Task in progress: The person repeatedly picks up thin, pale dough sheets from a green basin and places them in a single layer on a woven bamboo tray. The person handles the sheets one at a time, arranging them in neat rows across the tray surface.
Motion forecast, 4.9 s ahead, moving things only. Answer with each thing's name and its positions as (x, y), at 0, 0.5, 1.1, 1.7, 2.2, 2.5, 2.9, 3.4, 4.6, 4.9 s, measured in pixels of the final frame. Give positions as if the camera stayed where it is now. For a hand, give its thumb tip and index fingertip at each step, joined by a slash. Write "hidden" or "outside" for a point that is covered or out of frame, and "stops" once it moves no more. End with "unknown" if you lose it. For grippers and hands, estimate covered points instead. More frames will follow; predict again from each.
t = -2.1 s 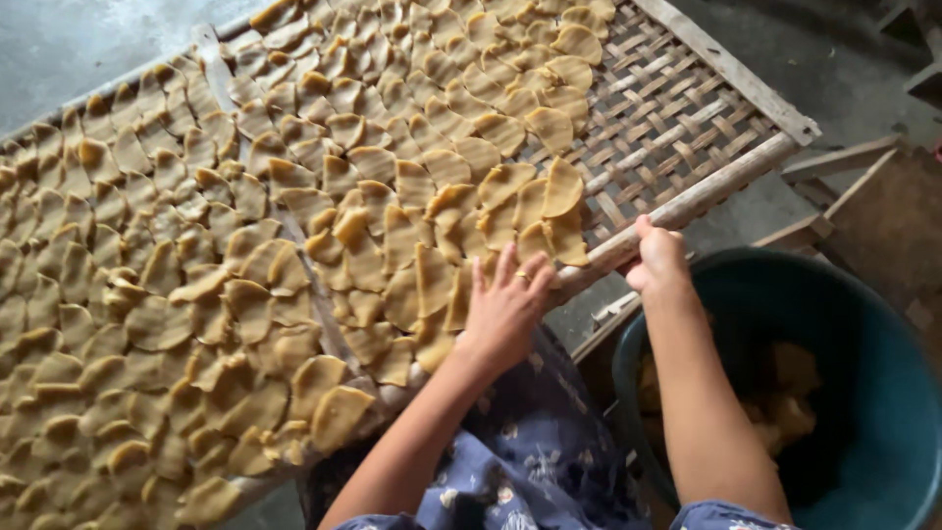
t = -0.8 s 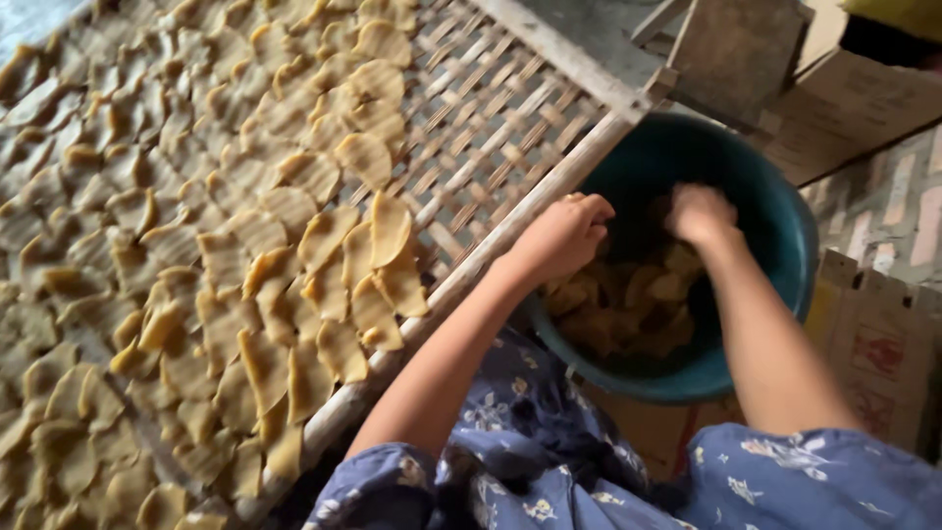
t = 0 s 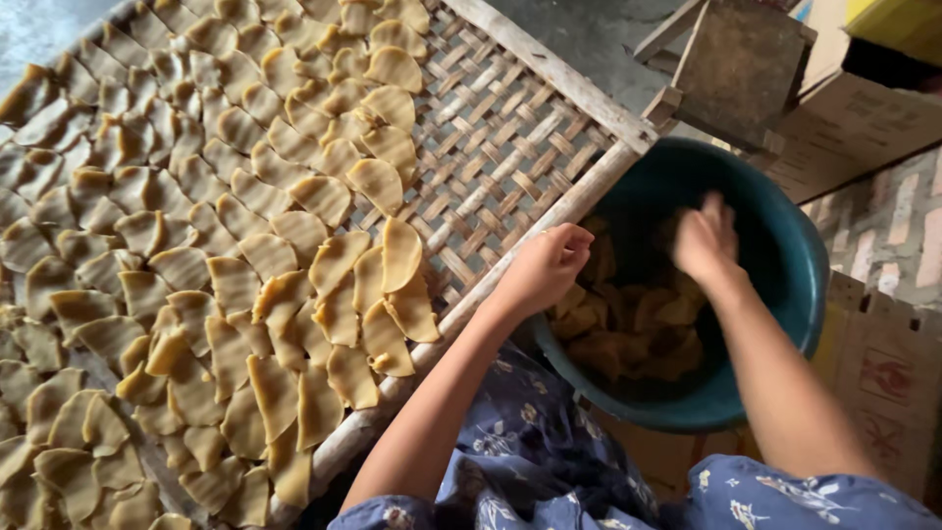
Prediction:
stack of dough slices: hidden hidden hidden (601, 343) (652, 300) (586, 249) (511, 234) (482, 204) (369, 272) (363, 276)
small dough scrap: hidden hidden hidden hidden hidden hidden (428, 231) (352, 230) (343, 232) (343, 232)
left hand: (585, 252)/(587, 238) (562, 312)/(572, 300) (568, 325)/(579, 314) (572, 328)/(572, 323) (572, 287)/(576, 299) (543, 269)/(559, 252) (438, 245)/(419, 230) (367, 249)/(354, 220) (366, 288)/(349, 291) (366, 296)/(352, 293)
right hand: (677, 234)/(676, 218) (614, 301)/(616, 298) (611, 344)/(603, 339) (593, 351)/(591, 328) (674, 308)/(659, 272) (604, 269)/(606, 220) (529, 250)/(541, 207) (484, 212)/(502, 179) (391, 271)/(412, 261) (376, 296)/(389, 281)

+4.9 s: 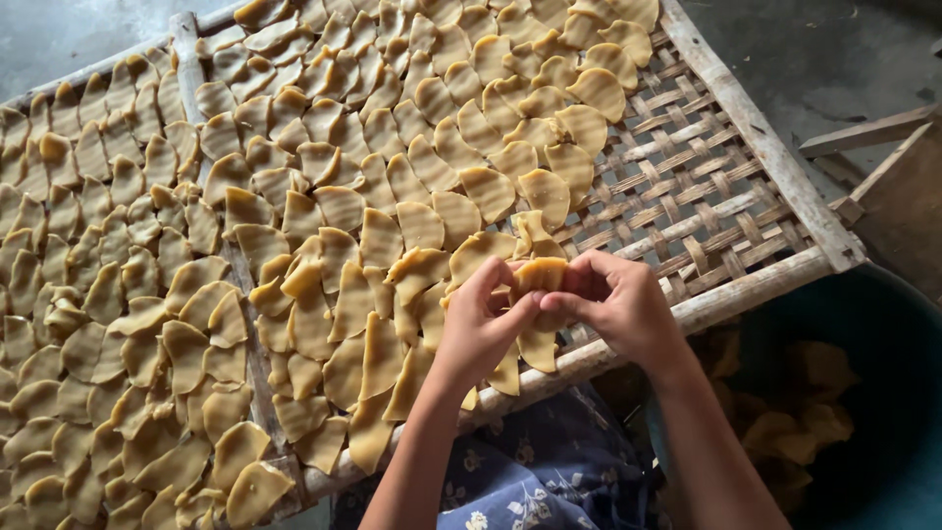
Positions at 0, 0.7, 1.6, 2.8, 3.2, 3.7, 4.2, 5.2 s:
stack of dough slices: (540, 275) (526, 272) (519, 282) (543, 309) (536, 311) (555, 318) (525, 322) (573, 331)
pale dough slice: hidden (548, 263) (504, 227) stops
pale dough slice: hidden hidden hidden (579, 304) (580, 293) (582, 280) stops
left hand: (540, 296)/(523, 287) (511, 285)/(496, 285) (510, 298)/(514, 275) (528, 299)/(528, 302) (525, 303)/(526, 305) (546, 328)/(548, 313) (497, 320)/(505, 316) (563, 328)/(566, 317)
right hand: (549, 299)/(557, 289) (562, 264)/(553, 250) (520, 295)/(531, 285) (582, 288)/(586, 278) (573, 283)/(589, 275) (555, 335)/(576, 326) (574, 317)/(574, 310) (606, 324)/(601, 318)

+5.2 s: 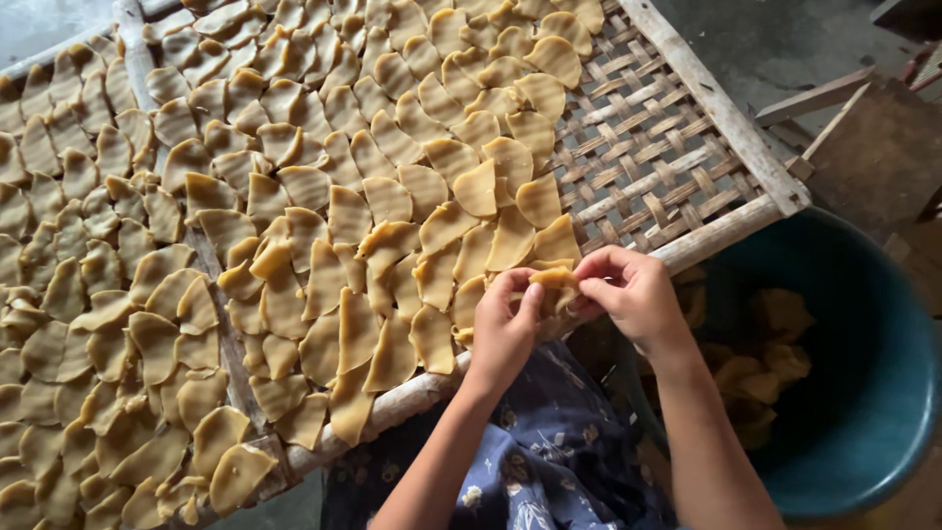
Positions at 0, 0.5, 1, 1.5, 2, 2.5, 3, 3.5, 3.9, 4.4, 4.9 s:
stack of dough slices: (552, 289) (553, 266) (500, 261) (550, 272) (548, 270) (528, 271) (516, 257) (542, 250) (534, 240) (539, 245) (540, 246)
pale dough slice: hidden (575, 261) (606, 265) hidden hidden hidden (591, 277) stops
pale dough slice: hidden hidden hidden hidden hidden (570, 257) (584, 224) (585, 209) stops
left hand: (541, 285)/(545, 275) (520, 275)/(522, 263) (473, 263)/(480, 254) (542, 282)/(546, 266) (538, 277)/(542, 269) (503, 259)/(515, 259) (511, 260)/(507, 245) (527, 263)/(508, 241) (521, 255)/(522, 252) (523, 261)/(535, 253) (510, 254)/(522, 246)
right hand: (583, 279)/(578, 273) (612, 258)/(603, 250) (608, 259)/(608, 249) (551, 297)/(573, 261) (552, 267)/(555, 264) (604, 238)/(597, 241) (588, 224)/(590, 211) (551, 271)/(553, 245) (540, 285)/(550, 242) (555, 251)/(558, 245) (581, 233)/(576, 229)

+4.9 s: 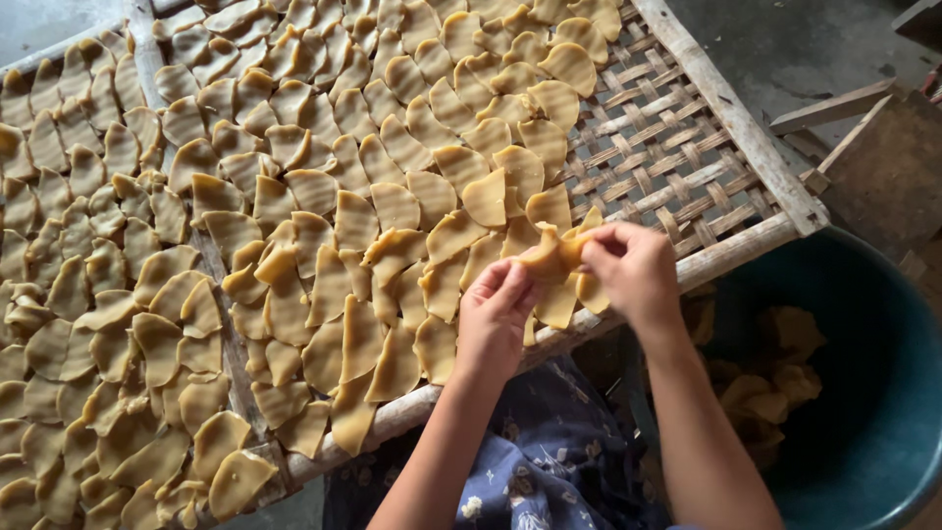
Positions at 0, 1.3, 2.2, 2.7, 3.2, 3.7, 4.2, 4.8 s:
stack of dough slices: (545, 258) (501, 239) (567, 221) (545, 224) (591, 221) (589, 236) (581, 234) (641, 260)
pale dough slice: hidden (599, 207) (577, 181) stops
pale dough slice: hidden hidden hidden hidden hidden (613, 237) (627, 220) (643, 212)
left hand: (514, 265)/(526, 257) (467, 247)/(478, 248) (558, 243)/(565, 240) (500, 232)/(515, 233) (574, 242)/(583, 238) (530, 236)/(552, 236) (554, 234)/(545, 226) (605, 264)/(594, 247)
right hand: (587, 245)/(582, 241) (611, 196)/(603, 186) (569, 253)/(573, 242) (623, 189)/(633, 172) (583, 251)/(588, 245) (631, 225)/(647, 219) (654, 212)/(641, 205) (648, 240)/(647, 231)

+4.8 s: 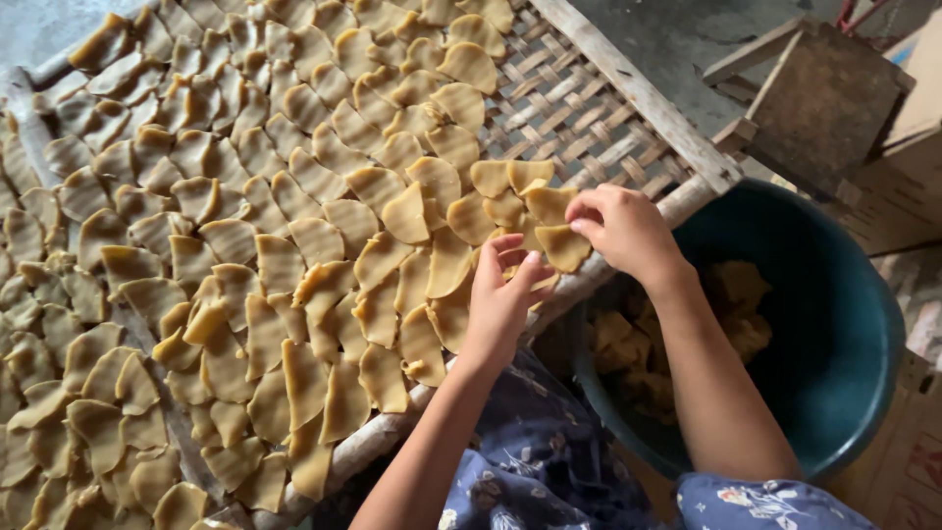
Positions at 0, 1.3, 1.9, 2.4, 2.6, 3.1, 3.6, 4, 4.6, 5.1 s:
clump of dough slices: hidden (704, 272) (670, 269) (585, 265) (573, 270) (558, 245) (519, 257) (507, 278) (501, 286) (509, 287)
left hand: (535, 255)/(524, 238) (663, 290)/(659, 276) (657, 272)/(660, 267) (544, 250)/(563, 248) (558, 280)/(540, 221) (572, 284)/(537, 240) (527, 284)/(492, 266) (521, 299)/(489, 267) (515, 298)/(475, 274) (513, 299)/(485, 275)
right hand: (576, 220)/(574, 212) (702, 283)/(707, 263) (692, 284)/(691, 257) (583, 301)/(611, 259) (599, 295)/(594, 260) (585, 285)/(591, 273) (566, 293)/(574, 268) (547, 296)/(550, 266) (540, 289)/(536, 276) (557, 284)/(550, 262)

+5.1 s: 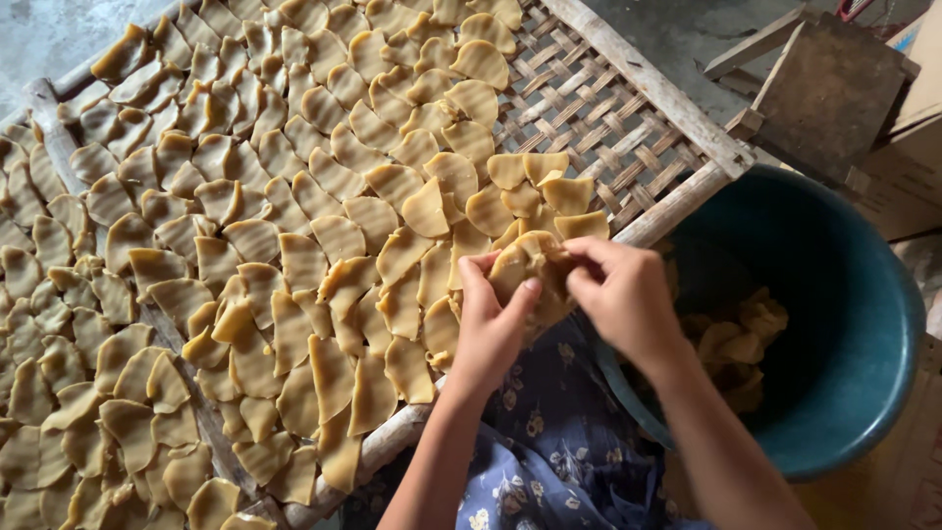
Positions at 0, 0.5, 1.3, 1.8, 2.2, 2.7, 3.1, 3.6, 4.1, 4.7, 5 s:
clump of dough slices: (530, 271) (536, 266) (519, 284) (536, 271) (543, 268) (542, 268) (546, 278) (541, 307) (553, 310) (554, 297) (547, 280)
pale dough slice: hidden hidden (598, 204) (589, 188) (604, 185) stops
pale dough slice: hidden hidden hidden hidden hidden hidden hidden (623, 247) (627, 224) (628, 215) (628, 215)
left hand: (535, 281)/(506, 260) (542, 277)/(513, 257) (498, 286)/(504, 277) (535, 276)/(517, 265) (550, 280)/(519, 260) (549, 278)/(528, 258) (526, 283)/(522, 267) (520, 290)/(555, 284) (527, 295)/(556, 285) (547, 294)/(542, 280) (553, 298)/(536, 267)
right hand: (578, 267)/(569, 245) (562, 291)/(559, 260) (617, 199)/(600, 202) (578, 213)/(591, 201) (568, 276)/(572, 264) (553, 292)/(568, 275) (589, 269)/(573, 253) (638, 226)/(619, 224) (632, 219)/(616, 216) (644, 206)/(646, 183) (556, 307)/(576, 285)

